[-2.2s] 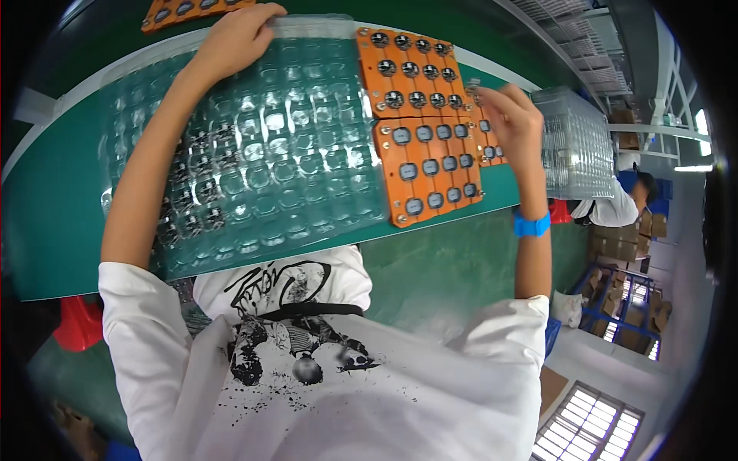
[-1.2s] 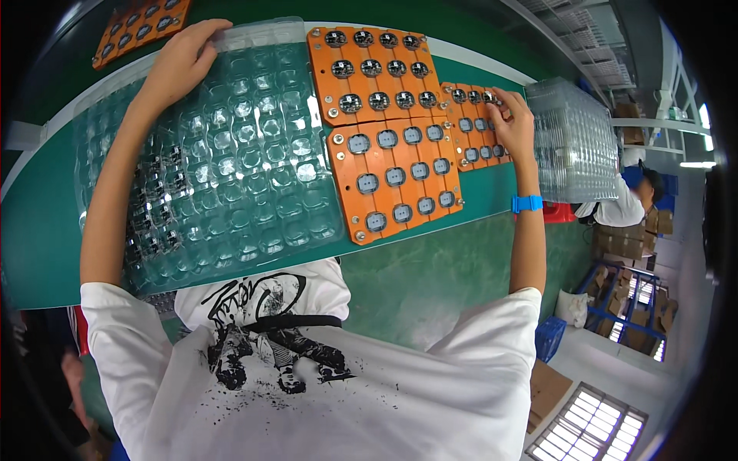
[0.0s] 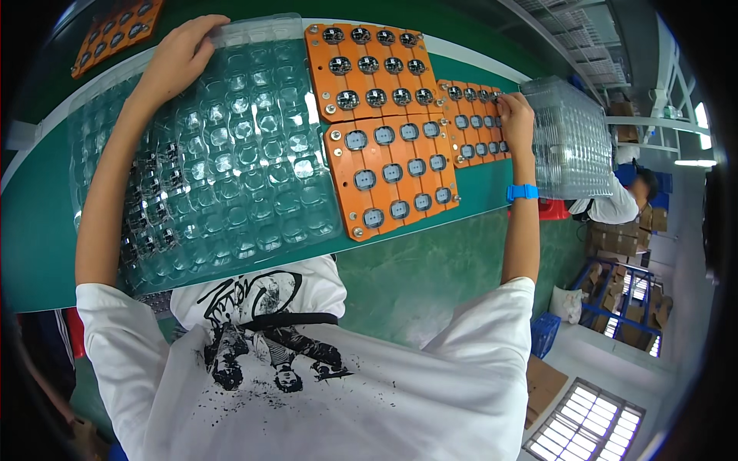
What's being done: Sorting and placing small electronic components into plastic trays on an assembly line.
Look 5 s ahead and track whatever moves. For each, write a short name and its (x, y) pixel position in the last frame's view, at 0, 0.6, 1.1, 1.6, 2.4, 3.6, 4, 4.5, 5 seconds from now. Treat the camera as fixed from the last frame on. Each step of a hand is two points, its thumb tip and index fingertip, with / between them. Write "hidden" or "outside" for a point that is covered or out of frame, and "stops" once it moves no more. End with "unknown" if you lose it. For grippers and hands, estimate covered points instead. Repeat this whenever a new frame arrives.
small round black circuit board: hidden hidden hidden hidden hidden (179, 180) (173, 147) (171, 147) (359, 135)
left hand: (204, 41)/(222, 17) (203, 40)/(223, 17) (202, 40)/(221, 17) (202, 39)/(222, 18) (202, 41)/(223, 16) (225, 33)/(228, 25) (236, 34)/(248, 18) (226, 35)/(238, 17) (222, 35)/(236, 17)
right hand: (501, 100)/(500, 97) (504, 102)/(502, 97) (502, 100)/(500, 95) (501, 99)/(499, 95) (499, 97)/(498, 89) (201, 192)/(190, 179) (190, 151)/(187, 142) (191, 156)/(184, 152) (388, 144)/(375, 130)

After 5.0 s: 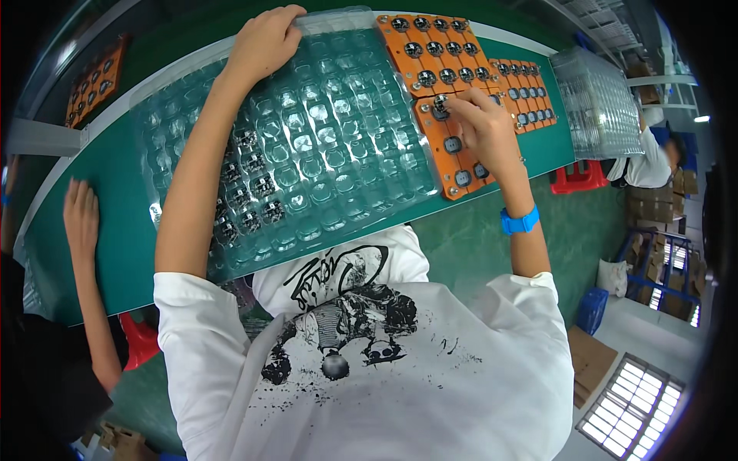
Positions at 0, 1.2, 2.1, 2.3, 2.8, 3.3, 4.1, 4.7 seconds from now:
small round black circuit board: (272, 211) (272, 211) (272, 211) (281, 209) (270, 185) (260, 158) (256, 127) hidden
left hand: (291, 28)/(300, 12) (293, 26)/(300, 9) (300, 22)/(303, 11) (304, 22)/(303, 14) (305, 22)/(306, 17) (304, 21)/(305, 15) (306, 22)/(308, 15) (308, 21)/(315, 9)
right hand: (462, 116)/(451, 104) (479, 115)/(472, 108) (294, 234)/(288, 219) (292, 226)/(288, 214) (283, 199)/(275, 188) (273, 172)/(267, 164) (266, 140)/(258, 135) (259, 149)/(258, 146)

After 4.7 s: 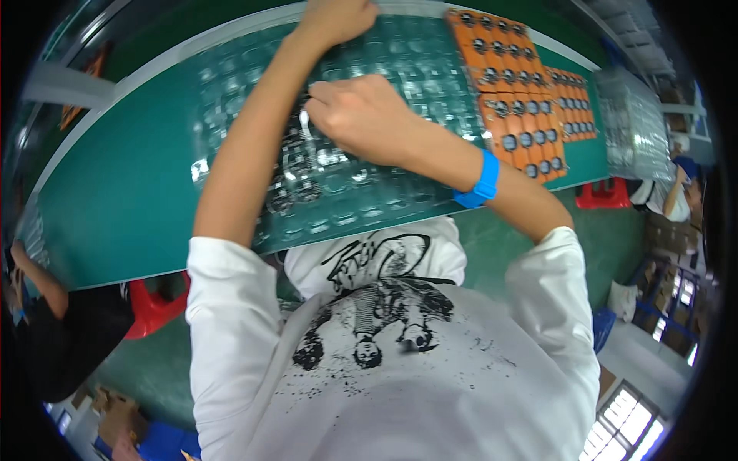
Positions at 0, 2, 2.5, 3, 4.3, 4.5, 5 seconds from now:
small round black circuit board: (330, 153) (330, 153) (330, 153) (552, 108) (544, 105) stops
left hand: outside (363, 0)/outside stops
right hand: (325, 117)/(325, 114) (549, 113)/(546, 103) (561, 104)/(562, 99) (557, 112)/(555, 106) (579, 107)/(576, 98) (571, 108)/(569, 101) (570, 109)/(568, 100)

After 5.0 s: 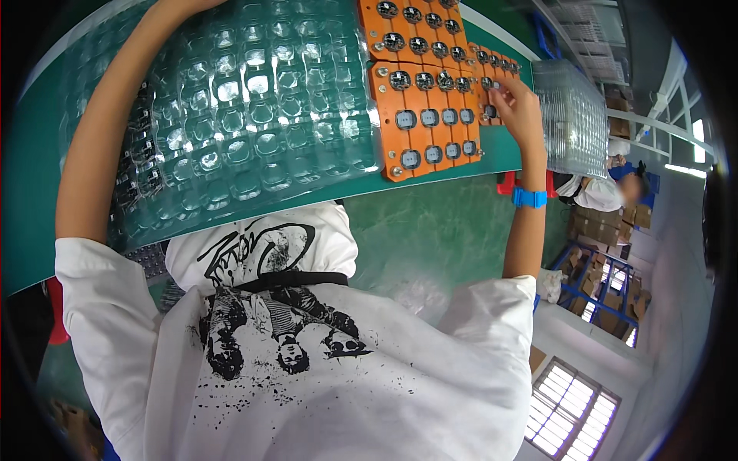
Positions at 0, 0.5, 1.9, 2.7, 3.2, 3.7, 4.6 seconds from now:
right hand: (494, 91)/(493, 82) (466, 90)/(460, 80) (510, 90)/(511, 78) (469, 91)/(468, 78) (457, 93)/(449, 81) (458, 94)/(452, 74) (167, 183)/(148, 173)

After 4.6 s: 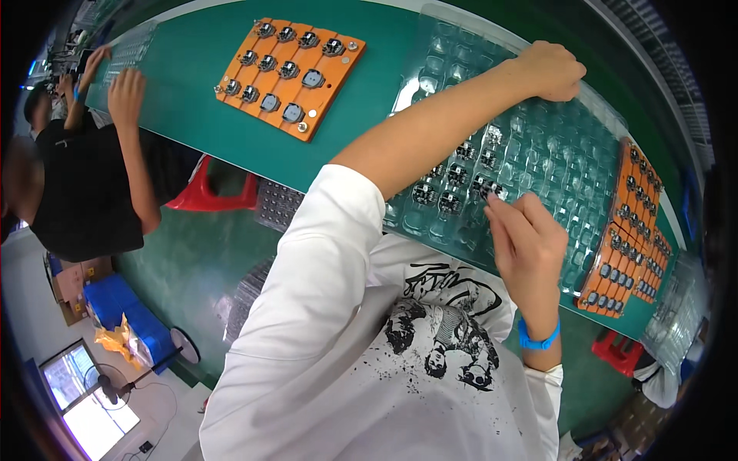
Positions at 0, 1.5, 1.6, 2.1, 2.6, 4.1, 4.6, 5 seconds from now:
small round black circuit board: (494, 191) (279, 81) (272, 91) (286, 94) (276, 103) stops
left hand: (570, 87)/(567, 81) (583, 99)/(582, 93) (585, 96)/(583, 92) (541, 131)/(543, 124) (594, 103)/(587, 92) (591, 94)/(593, 91) (586, 95)/(579, 89) (589, 95)/(587, 89)
right hand: (490, 219)/(490, 205) (292, 80)/(306, 76) (279, 85)/(290, 77) (288, 86)/(301, 81) (273, 95)/(291, 92) (298, 107)/(316, 110) (300, 108)/(317, 104) (300, 111)/(319, 112)

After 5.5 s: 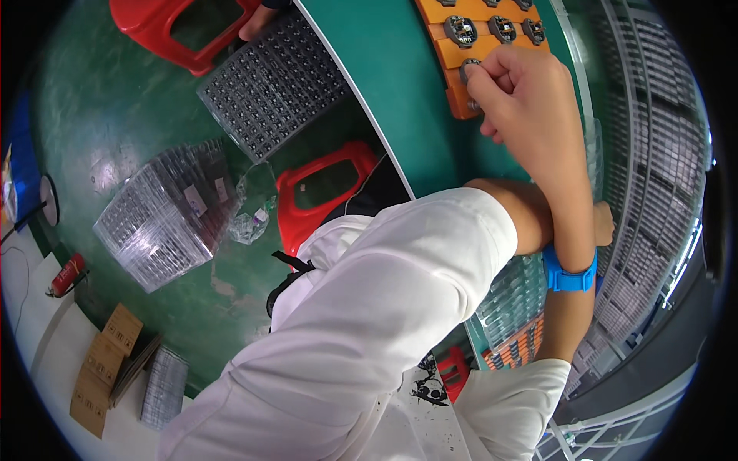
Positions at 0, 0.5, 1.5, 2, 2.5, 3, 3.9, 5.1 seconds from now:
left hand: (583, 242)/(584, 236) (589, 244)/(589, 242) (580, 230)/(581, 226) (585, 233)/(584, 226) (584, 228)/(585, 223) (585, 217)/(589, 215) stops
right hand: (474, 67)/(487, 86) (584, 260)/(574, 271) (513, 64)/(522, 69) (510, 67)/(516, 74) (596, 274)/(573, 259) (587, 342)/(598, 285) (574, 282)/(554, 294) (539, 247)/(539, 247)

